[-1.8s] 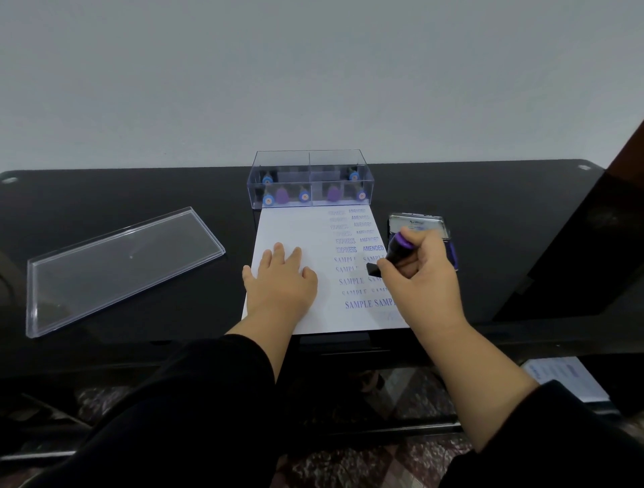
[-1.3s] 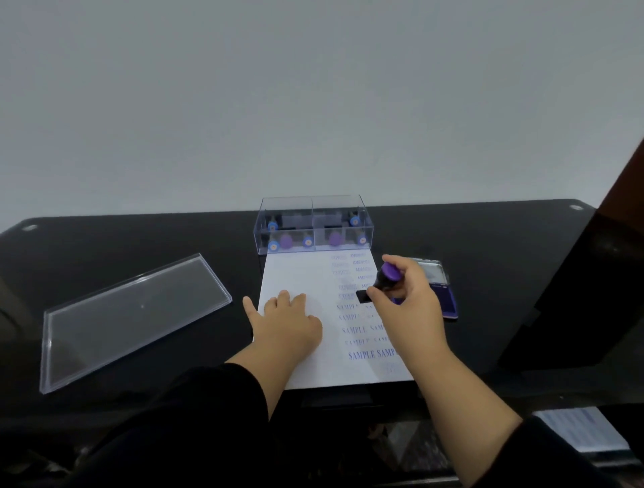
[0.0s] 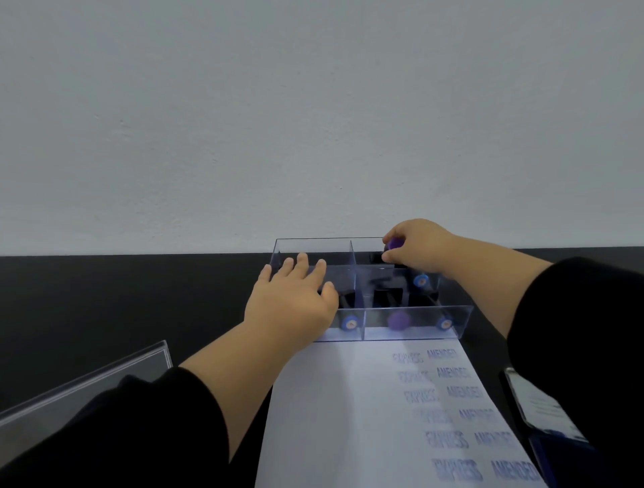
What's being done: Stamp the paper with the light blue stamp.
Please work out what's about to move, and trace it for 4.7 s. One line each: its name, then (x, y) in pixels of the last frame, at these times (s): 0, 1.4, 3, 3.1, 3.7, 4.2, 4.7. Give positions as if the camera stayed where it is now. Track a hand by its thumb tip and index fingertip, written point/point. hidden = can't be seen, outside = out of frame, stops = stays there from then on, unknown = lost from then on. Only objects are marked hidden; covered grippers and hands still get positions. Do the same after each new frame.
purple-topped rubber stamp: (394, 252) (391, 274) stops
light blue-topped rubber stamp: hidden hidden (290, 279) (289, 274) (342, 246) (478, 333) outside
left hand: (324, 277)/(322, 248) (328, 279)/(322, 250) (268, 278)/(264, 254) (268, 278)/(265, 256) (273, 291)/(262, 272) outside/(342, 411) outside/(342, 480)
right hand: (381, 253)/(381, 240) (377, 250)/(371, 243) (289, 263)/(291, 274) (289, 260)/(288, 263) (336, 241)/(331, 240) (424, 307)/(427, 292) (557, 431)/(529, 388)

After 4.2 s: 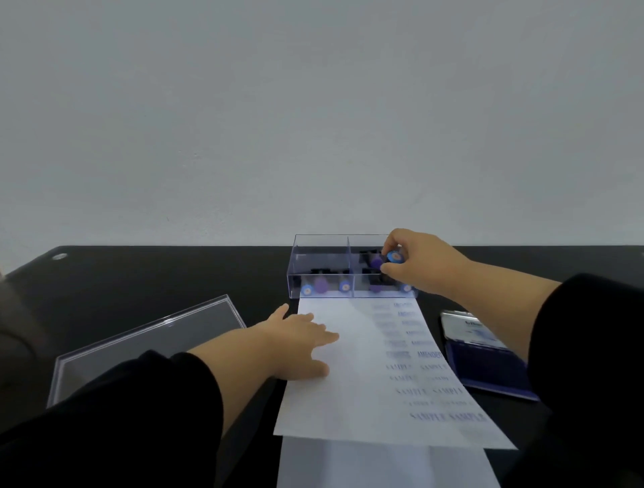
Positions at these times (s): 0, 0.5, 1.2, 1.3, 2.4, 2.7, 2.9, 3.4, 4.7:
light blue-topped rubber stamp: (392, 261) (439, 319) (508, 354) (505, 350) (501, 354) (485, 365) (472, 389) (455, 437) (483, 434)
left hand: (329, 363)/(338, 327) (341, 398)/(337, 358) (353, 401)/(336, 357) (352, 401)/(336, 357) (352, 401)/(336, 357) (352, 401)/(336, 357) (349, 398)/(336, 357) stops
right hand: (382, 263)/(383, 255) (432, 309)/(426, 296) (501, 341)/(506, 339) (498, 339)/(500, 334) (498, 350)/(500, 331) (478, 363)/(482, 350) (462, 391)/(463, 359) (444, 438)/(440, 401) (466, 432)/(475, 416)

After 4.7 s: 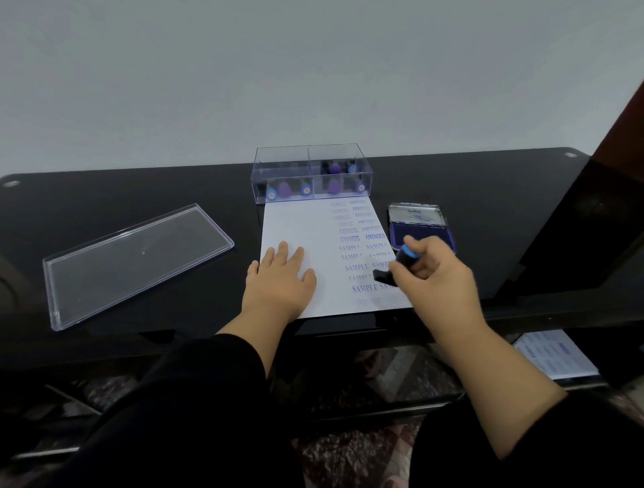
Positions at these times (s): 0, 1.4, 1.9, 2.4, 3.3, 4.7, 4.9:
light blue-topped rubber stamp: (402, 263) (405, 247) (412, 227) (420, 209) (416, 214) (323, 186) (321, 187)
left hand: (306, 266)/(299, 242) (305, 265)/(298, 241) (308, 263)/(299, 240) (304, 226)/(298, 210) (301, 231)/(295, 211) stops
right hand: (391, 264)/(398, 251) (394, 243)/(407, 225) (404, 224)/(411, 208) (416, 207)/(418, 189) (411, 216)/(415, 196) (319, 187)/(320, 171) (317, 189)/(316, 172)

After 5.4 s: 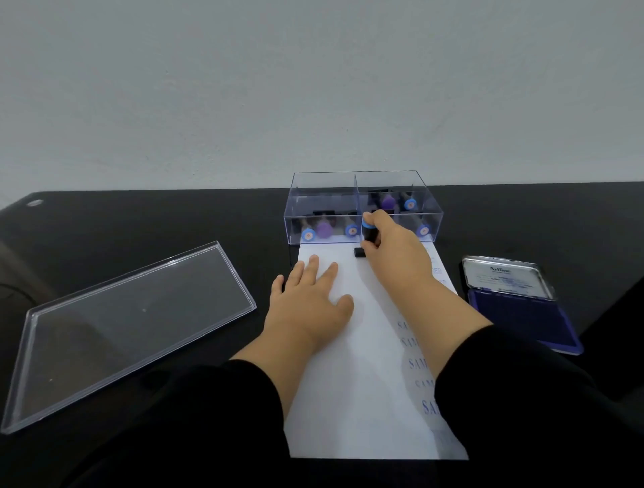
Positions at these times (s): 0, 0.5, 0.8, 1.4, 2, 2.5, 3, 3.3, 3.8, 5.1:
light blue-topped rubber stamp: (369, 235) (370, 235) (406, 220) (409, 219) (408, 219) (427, 225) (517, 279) (524, 296) (523, 298) (409, 235)
right hand: (367, 236)/(364, 215) (367, 237)/(364, 216) (396, 222)/(404, 201) (399, 223)/(409, 200) (398, 222)/(408, 199) (420, 229)/(426, 202) (515, 283)/(516, 250) (520, 299)/(520, 268) (523, 302)/(522, 273) (402, 235)/(406, 209)

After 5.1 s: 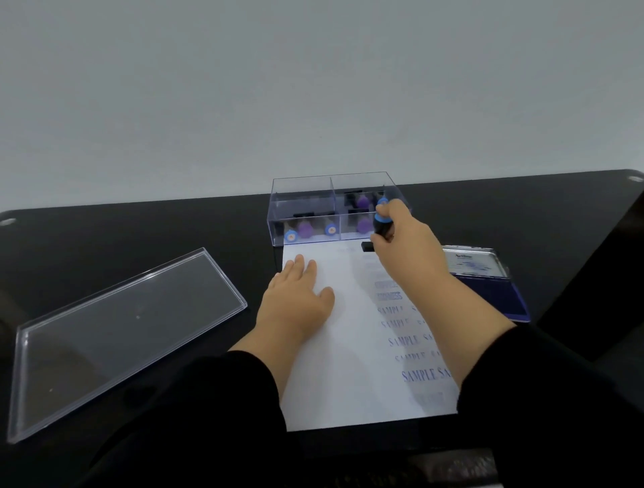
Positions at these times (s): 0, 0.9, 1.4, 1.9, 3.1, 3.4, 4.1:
light blue-topped rubber stamp: (381, 229) (349, 240) (349, 241) (349, 241) (379, 225) (378, 225) (393, 226)
right hand: (375, 230)/(377, 207) (345, 241)/(343, 220) (346, 242)/(342, 223) (345, 243)/(343, 223) (373, 228)/(379, 207) (371, 229)/(376, 208) (385, 228)/(389, 207)

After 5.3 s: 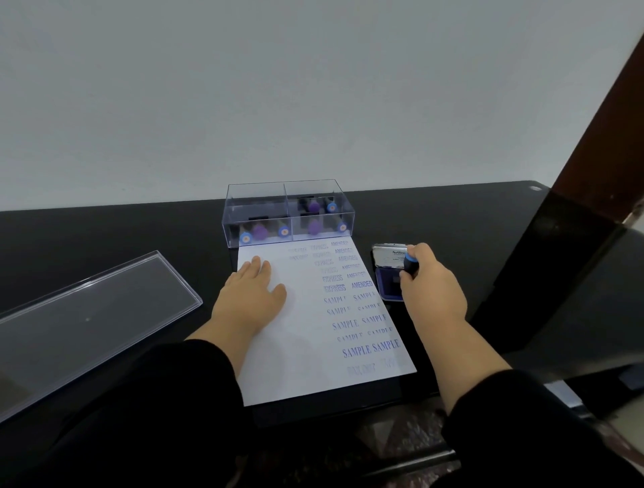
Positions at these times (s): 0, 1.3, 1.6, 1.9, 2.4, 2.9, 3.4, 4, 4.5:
light blue-topped rubber stamp: (411, 268) (371, 256) (331, 241) (306, 238) (301, 249) (302, 250) (302, 251) (326, 235) (323, 237)
right hand: (410, 270)/(408, 252) (367, 257)/(369, 242) (326, 243)/(327, 222) (304, 241)/(301, 220) (299, 250)/(295, 232) (299, 252)/(296, 236) (299, 252)/(296, 237) (320, 238)/(325, 216) (316, 241)/(320, 221)

